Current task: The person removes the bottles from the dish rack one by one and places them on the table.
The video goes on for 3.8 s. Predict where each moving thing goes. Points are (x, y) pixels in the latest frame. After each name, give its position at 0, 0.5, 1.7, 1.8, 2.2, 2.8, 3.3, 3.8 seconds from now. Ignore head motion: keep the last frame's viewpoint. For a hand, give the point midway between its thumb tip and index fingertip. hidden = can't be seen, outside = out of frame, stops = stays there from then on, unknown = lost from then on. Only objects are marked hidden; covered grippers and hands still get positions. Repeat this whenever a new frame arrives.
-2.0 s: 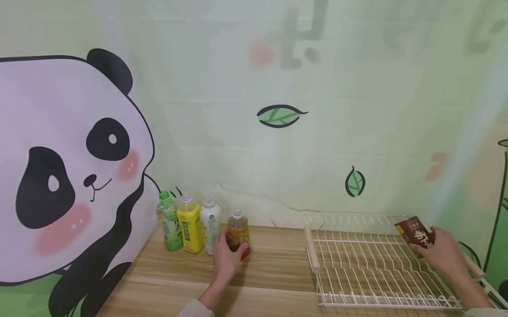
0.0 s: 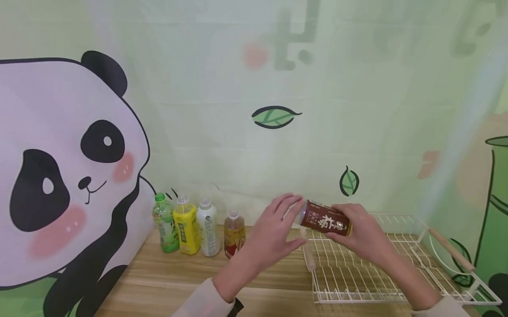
dark brown labeled bottle: (323, 218) (309, 233) (283, 227) (278, 227) (271, 230) (270, 232) (267, 237) (266, 237)
left hand: (299, 215) (300, 226) (273, 224) (269, 223) (268, 225) (265, 226) (263, 233) (263, 232)
right hand: (321, 216) (304, 227) (314, 221) (318, 224) (324, 250) (321, 278) stops

